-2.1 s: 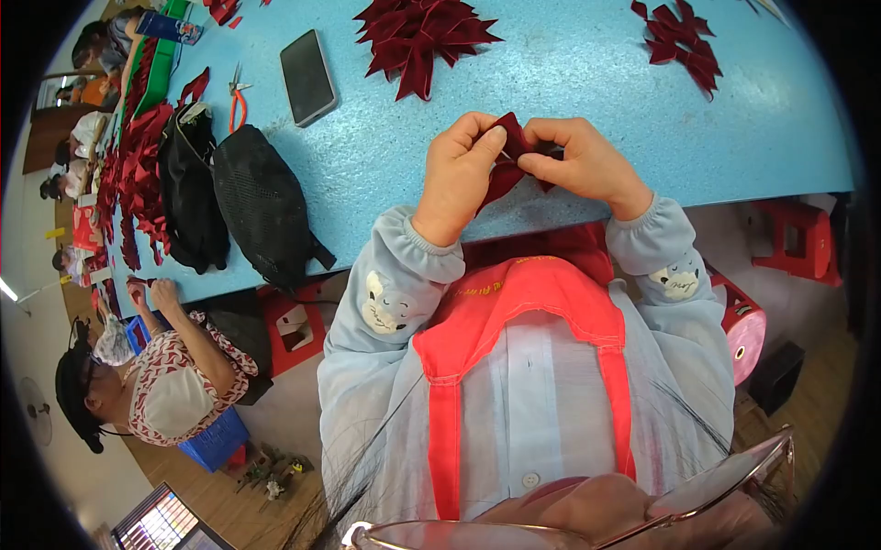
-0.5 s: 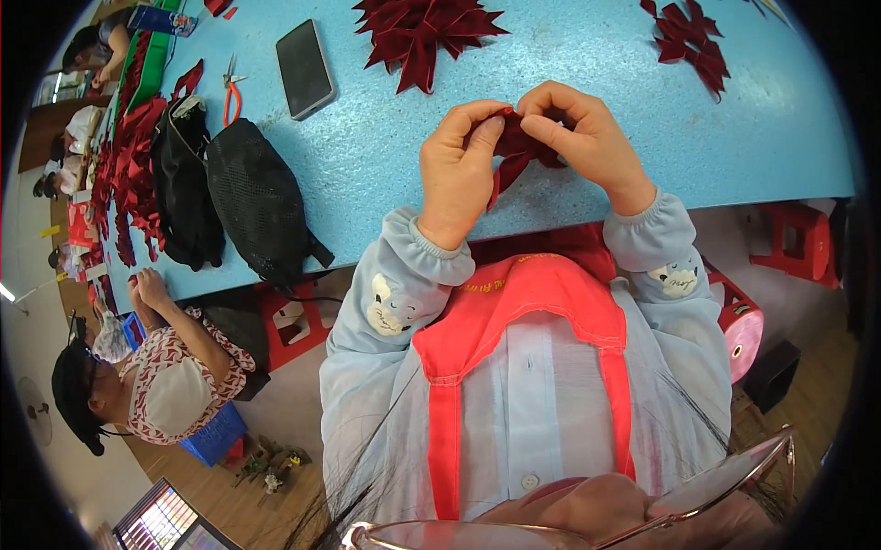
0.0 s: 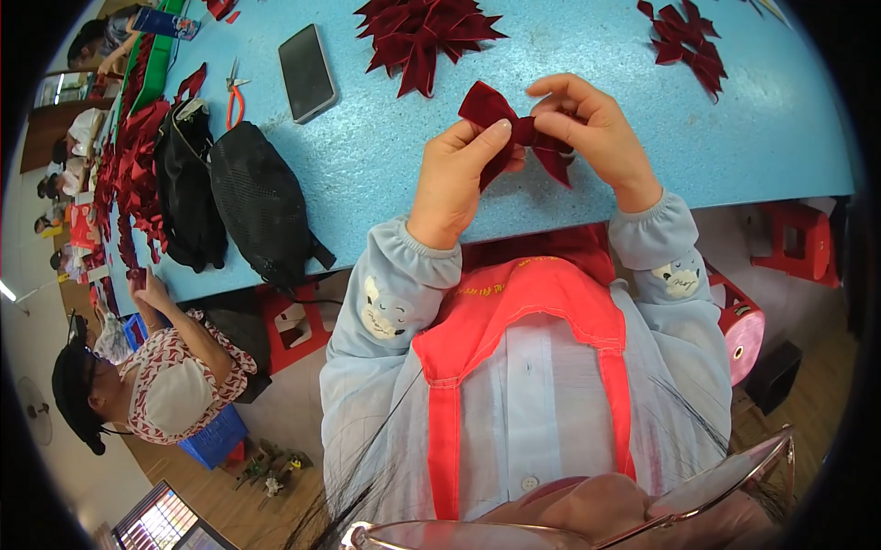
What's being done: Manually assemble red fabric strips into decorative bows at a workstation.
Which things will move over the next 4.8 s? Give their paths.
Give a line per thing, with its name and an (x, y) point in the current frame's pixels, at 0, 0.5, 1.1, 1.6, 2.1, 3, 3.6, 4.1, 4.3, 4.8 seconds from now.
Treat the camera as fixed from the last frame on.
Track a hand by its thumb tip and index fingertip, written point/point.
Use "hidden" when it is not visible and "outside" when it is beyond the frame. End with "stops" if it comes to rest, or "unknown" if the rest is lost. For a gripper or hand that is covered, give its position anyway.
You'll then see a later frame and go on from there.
dark red velvet bow: (523, 131) (503, 126) (512, 131) (490, 131) (492, 137) (522, 140) (525, 143) (577, 133) (619, 128) (660, 125)
left hand: (501, 123)/(512, 128) (484, 115)/(494, 111) (499, 128)/(506, 117) (510, 123)/(516, 150) (513, 130)/(519, 152) (501, 125)/(532, 124) (508, 136)/(521, 125) (586, 141)/(577, 122) (632, 138)/(623, 121) (664, 113)/(657, 110)
right hand: (545, 120)/(531, 94) (550, 120)/(534, 110) (554, 105)/(541, 108) (522, 150)/(521, 158) (556, 124)/(544, 126) (556, 125)/(546, 111) (559, 130)/(547, 120) (603, 124)/(596, 99) (645, 122)/(645, 96) (690, 117)/(681, 103)

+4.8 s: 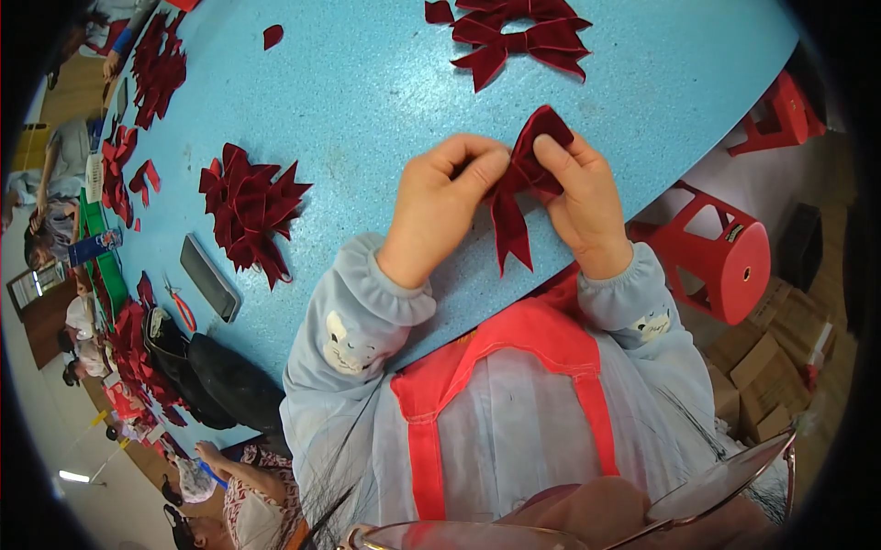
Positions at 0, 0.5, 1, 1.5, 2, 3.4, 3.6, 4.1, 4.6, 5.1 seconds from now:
dark red velvet bow: (515, 170) (518, 145) (518, 145) (519, 141) (487, 179) (483, 179) (482, 180) (483, 178) (488, 177) (473, 178)
left hand: (505, 164)/(500, 157) (499, 236)/(500, 201) (505, 244)/(512, 212) (507, 163)/(497, 130) (458, 193)/(456, 139) (472, 211)/(478, 193) (472, 212)/(479, 194) (475, 213)/(473, 205) (476, 211)/(474, 206) (468, 204)/(472, 196)
right hand: (547, 140)/(530, 124) (587, 170)/(593, 133) (577, 179)/(567, 159) (548, 125)/(523, 96) (544, 172)/(526, 133) (527, 188)/(528, 174) (520, 193)/(521, 178) (509, 175)/(513, 167) (514, 166)/(513, 157) (574, 168)/(556, 158)

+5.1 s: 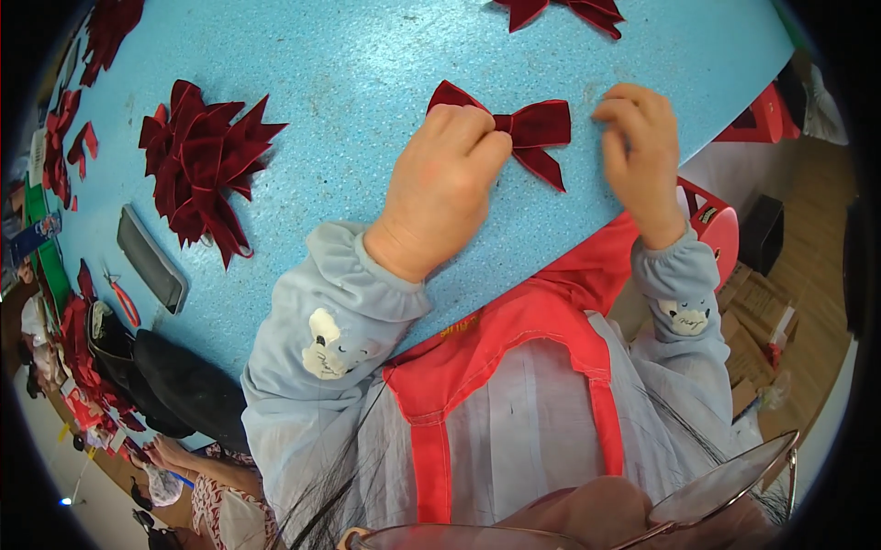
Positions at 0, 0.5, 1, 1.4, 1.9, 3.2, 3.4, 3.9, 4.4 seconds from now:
dark red velvet bow: (504, 126) (494, 121) (487, 115) (489, 119) (491, 121) (506, 123) (506, 123) (506, 123) (516, 117)
left hand: (495, 156)/(504, 147) (448, 202)/(443, 188) (459, 89)/(443, 80) (485, 103)/(481, 85) (468, 106)/(447, 86) (439, 209)/(454, 163) (445, 232)/(450, 181) (468, 190)/(481, 172) (503, 143)/(522, 123)
right hand: (607, 132)/(594, 118) (546, 145)/(517, 127) (545, 145)/(515, 130) (539, 148)/(514, 132) (535, 150)/(516, 133) (603, 157)/(598, 129) (578, 193)/(557, 160) (595, 187)/(599, 170) (562, 163)/(566, 155)

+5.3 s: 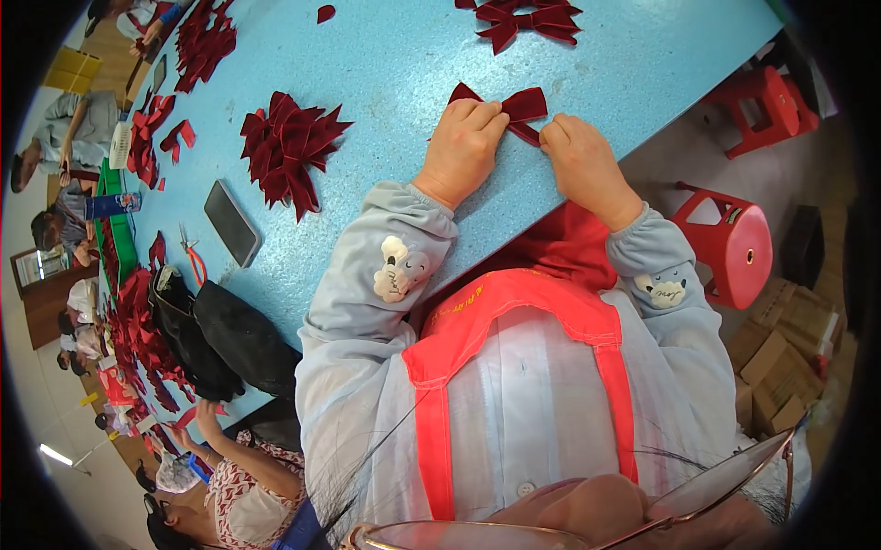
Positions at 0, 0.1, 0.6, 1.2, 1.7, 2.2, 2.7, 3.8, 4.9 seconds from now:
dark red velvet bow: (502, 113) (499, 113) (491, 111) (392, 129) (368, 184) (394, 184) (390, 194) (435, 208) (442, 203)
left hand: (498, 131)/(509, 117) (484, 122)/(490, 107) (452, 115)/(442, 110) (382, 127)/(396, 125) (357, 195)/(369, 184) (393, 193)/(391, 181) (384, 199)/(385, 187) (424, 198)/(426, 191) (427, 201)/(423, 188)
right hand: (554, 145)/(555, 142) (556, 146)/(556, 136) (525, 105)/(527, 95) (486, 131)/(475, 104) (434, 164)/(421, 154) (468, 141)/(446, 166) (456, 163)/(446, 161) (453, 168)/(447, 169) (456, 168)/(454, 162)

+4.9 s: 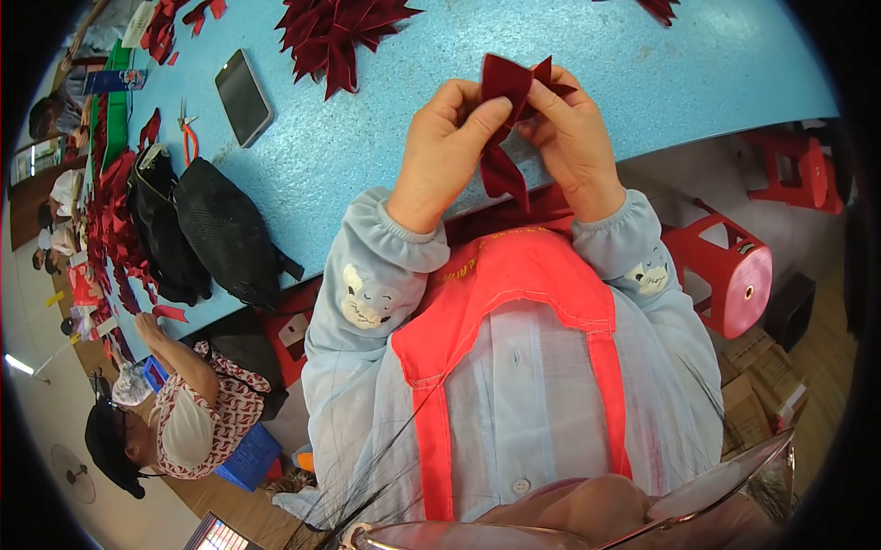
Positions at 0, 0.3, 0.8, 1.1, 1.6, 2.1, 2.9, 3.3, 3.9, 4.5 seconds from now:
dark red velvet bow: (509, 113) (482, 113) (501, 126) (495, 127) (493, 131) (492, 137) (472, 145) (476, 144) (466, 152) (454, 156)
left hand: (498, 103)/(492, 91) (462, 121)/(458, 87) (436, 107)/(435, 63) (466, 131)/(466, 112) (471, 122)/(480, 110) (475, 129)/(483, 121) (456, 126)/(464, 119) (468, 128)/(467, 123) (451, 133)/(459, 124) (441, 133)/(454, 130)
right hand: (535, 83)/(531, 77) (545, 87)/(541, 70) (510, 136)/(506, 113) (509, 128)/(505, 110) (510, 113)/(503, 107) (509, 118)/(505, 115) (479, 149)/(483, 134) (481, 161)/(479, 140) (470, 180)/(445, 157) (465, 168)/(443, 171)

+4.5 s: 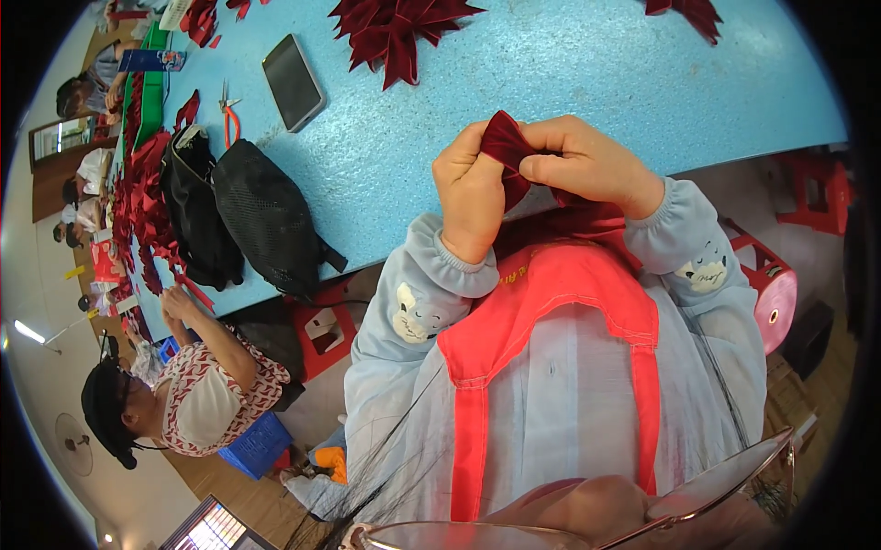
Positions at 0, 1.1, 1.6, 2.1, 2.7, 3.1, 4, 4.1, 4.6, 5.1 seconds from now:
dark red velvet bow: (516, 154) (518, 105) (521, 97) (518, 94) (556, 96) (542, 117) stops
left hand: (505, 130)/(517, 128) (478, 108)/(490, 101) (515, 96)/(529, 89) (504, 85)/(520, 85) (534, 103)/(544, 105) (486, 122)/(483, 101) (514, 106)/(508, 99) (498, 92)/(495, 82) (506, 139)/(517, 117) (485, 111)/(495, 86)
right hand: (529, 167)/(505, 168) (576, 117)/(555, 76) (585, 102)/(569, 91) (588, 118)/(571, 120) (599, 88)/(588, 77) (597, 126)/(582, 99) (578, 154)/(549, 132) (580, 156)/(550, 134) (613, 138)/(602, 106) (609, 133)/(597, 111)

